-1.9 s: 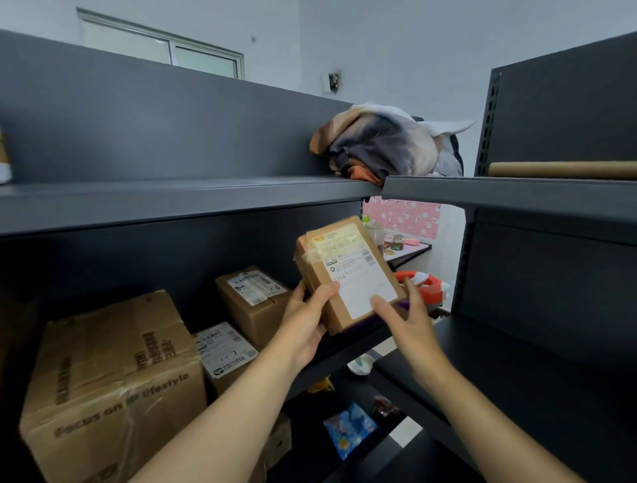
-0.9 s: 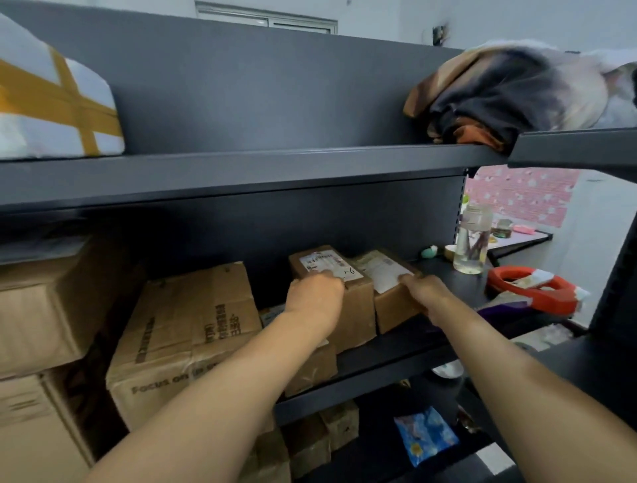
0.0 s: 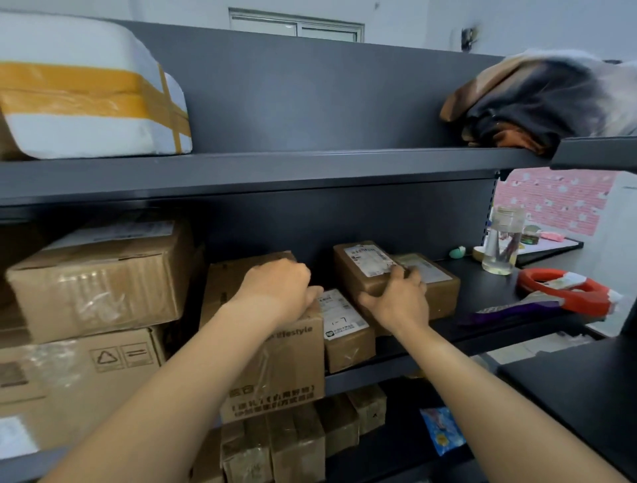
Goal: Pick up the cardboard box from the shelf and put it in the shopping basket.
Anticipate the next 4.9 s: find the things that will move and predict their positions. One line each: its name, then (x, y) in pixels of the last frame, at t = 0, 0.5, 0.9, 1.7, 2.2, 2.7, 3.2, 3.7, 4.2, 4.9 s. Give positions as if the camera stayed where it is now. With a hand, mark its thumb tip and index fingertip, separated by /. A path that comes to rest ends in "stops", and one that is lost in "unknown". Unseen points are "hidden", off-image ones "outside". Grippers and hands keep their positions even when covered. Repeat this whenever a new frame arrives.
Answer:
cardboard box printed 'Focus on IP lifestyle': (267, 339) (258, 338) (252, 342) (254, 340) (258, 349) (270, 459) outside outside outside (239, 430)
left hand: (326, 283)/(305, 290) (302, 289)/(293, 272) (277, 345)/(250, 288) (245, 354)/(225, 300) (251, 405)/(242, 350) outside/(210, 387) outside/(218, 457) outside/(165, 360) outside/(175, 425) (169, 469)/(176, 417)
right hand: (359, 291)/(395, 264) (361, 296)/(388, 266) (287, 315)/(298, 283) (331, 351)/(340, 317) (306, 321)/(315, 296) outside/(333, 397) (435, 427)/(355, 412) outside/(366, 409) outside/(310, 398) outside/(281, 402)

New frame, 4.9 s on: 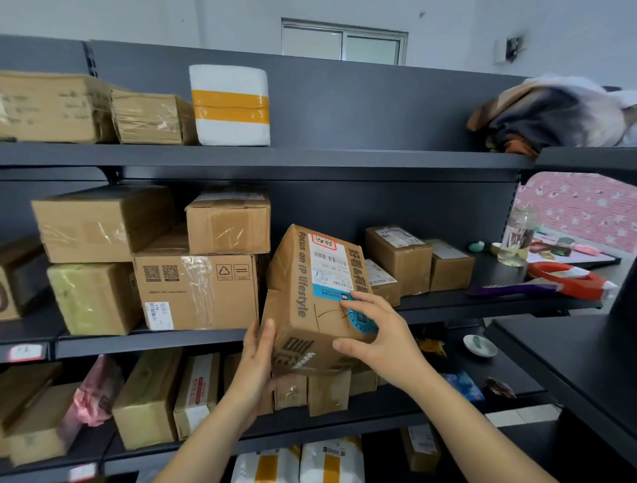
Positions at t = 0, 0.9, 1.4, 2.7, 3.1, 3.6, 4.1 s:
cardboard box printed 'Focus on IP lifestyle': (318, 299) (299, 379) outside hidden hidden hidden hidden
left hand: (275, 322)/(265, 313) (249, 456)/(270, 373) outside unknown
right hand: (334, 337)/(338, 297) (349, 468)/(380, 419) unknown

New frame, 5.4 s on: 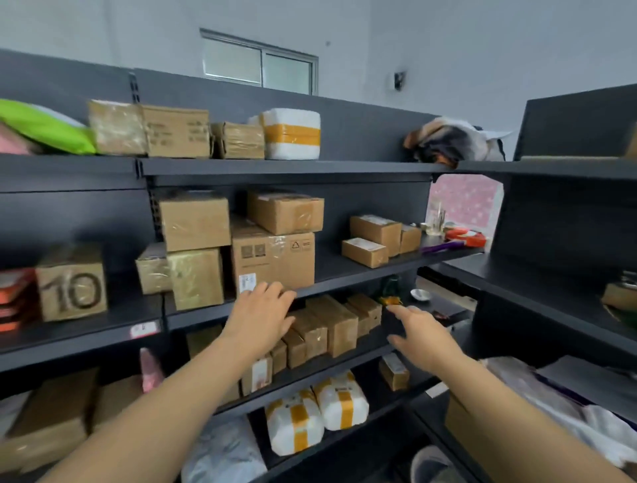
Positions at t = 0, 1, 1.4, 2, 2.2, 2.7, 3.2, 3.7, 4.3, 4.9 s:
flat cardboard box with brown tape: (287, 212) (303, 201) (312, 201) (330, 242) (330, 246) (348, 241) stops
large cardboard box with QR codes: (274, 259) (274, 259) (274, 259) (274, 259) (274, 259) (274, 247) (278, 248) (291, 246) (293, 248) (293, 237)
left hand: (300, 311)/(298, 284) (287, 202)/(262, 188) (297, 205)/(283, 198) (303, 227)/(290, 223) (303, 228)/(290, 221) (272, 232)/(262, 219) (233, 226)/(211, 195) (233, 227)/(209, 198) (277, 225)/(259, 205) (274, 240)/(268, 231)
right hand: (387, 331)/(385, 299) (309, 200)/(318, 190) (325, 202)/(325, 203) (349, 235)/(350, 237) (352, 242)/(355, 242) (291, 231)/(292, 212) (292, 243)/(289, 220) (307, 242)/(304, 219) (315, 220)/(327, 220) (322, 234)/(326, 225)

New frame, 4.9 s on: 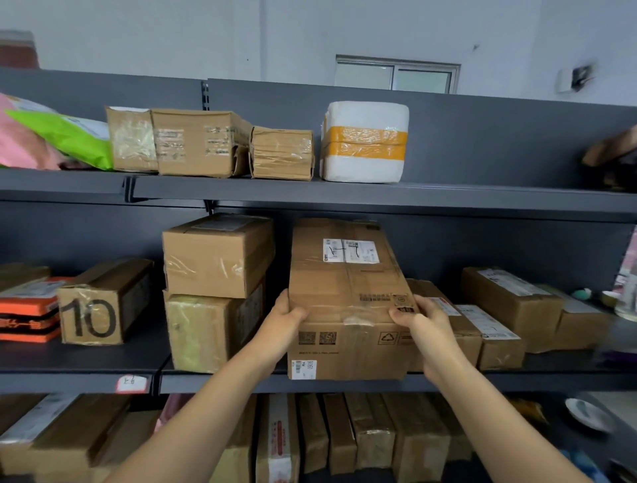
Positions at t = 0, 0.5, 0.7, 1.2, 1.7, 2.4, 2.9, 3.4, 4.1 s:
large cardboard box with QR codes: (348, 299) (350, 295) (350, 299) (318, 302) (340, 318) (348, 311) stops
plain cardboard box with clear tape: (219, 255) (219, 255) (219, 255) (219, 255) (219, 255) (219, 255) (218, 254) (214, 254) (255, 270)
yellow-taped cardboard box marked 1-8: (211, 329) (211, 329) (211, 329) (211, 329) (211, 329) (211, 329) (211, 329) (211, 329) (204, 312)
left hand: (305, 306)/(305, 287) (304, 333)/(299, 293) (301, 331)/(293, 295) (251, 299)/(258, 287) (297, 307)/(283, 289) (259, 273)/(251, 248) (175, 239)/(177, 244) (169, 229)/(179, 241) (225, 316)/(206, 285)
right hand: (390, 309)/(404, 291) (398, 344)/(420, 313) (395, 345)/(418, 313) (350, 314)/(376, 270) (393, 333)/(407, 288) (300, 282)/(303, 255) (241, 224)/(257, 243) (238, 233)/(245, 241) (302, 232)/(290, 239)

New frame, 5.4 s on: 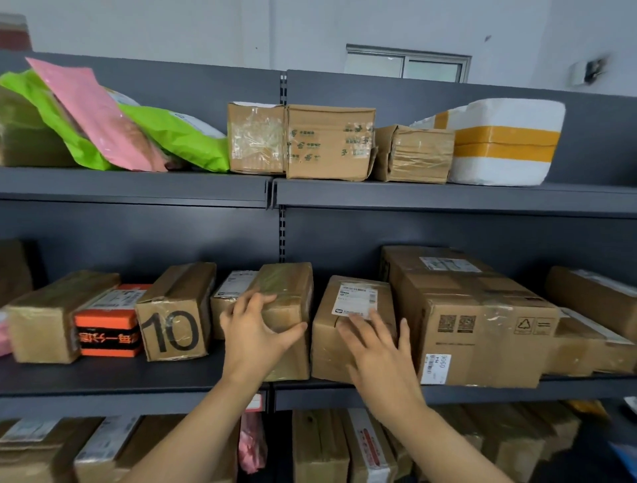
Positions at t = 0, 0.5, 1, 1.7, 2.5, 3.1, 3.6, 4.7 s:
plain cardboard box with clear tape: (353, 327) (369, 321) stops
yellow-taped cardboard box marked 1-8: (281, 319) (284, 309) (292, 307) (284, 305) (293, 448) (301, 313) (283, 322) (289, 328)
left hand: (304, 323)/(275, 294) (281, 302)/(249, 294) (273, 297)/(249, 303) (237, 302)/(223, 300) (255, 378)/(264, 321) (276, 338)/(269, 309) (252, 332)/(250, 297) (170, 291)/(142, 280)
right hand: (356, 389)/(344, 334) (380, 377)/(373, 333) (375, 370)/(374, 325) (349, 311)/(361, 266) (325, 434)/(282, 339) (318, 274)/(326, 277) (286, 305)/(298, 294) (233, 310)/(244, 295)

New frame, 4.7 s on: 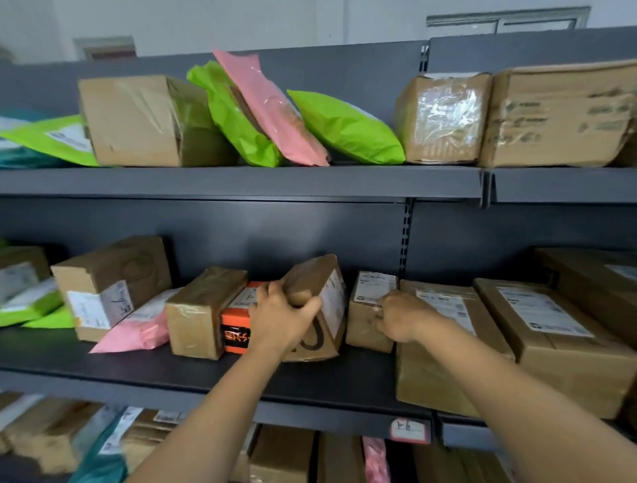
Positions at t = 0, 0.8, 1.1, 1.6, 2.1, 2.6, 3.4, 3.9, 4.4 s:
cardboard box printed '10': (311, 309) (312, 297) (333, 336) outside hidden hidden hidden hidden hidden
left hand: (317, 296)/(282, 281) (254, 301)/(261, 296) (273, 373)/(279, 333) outside unknown
right hand: (375, 319)/(379, 300) (371, 265)/(368, 268) (395, 305)/(395, 302) outside unknown

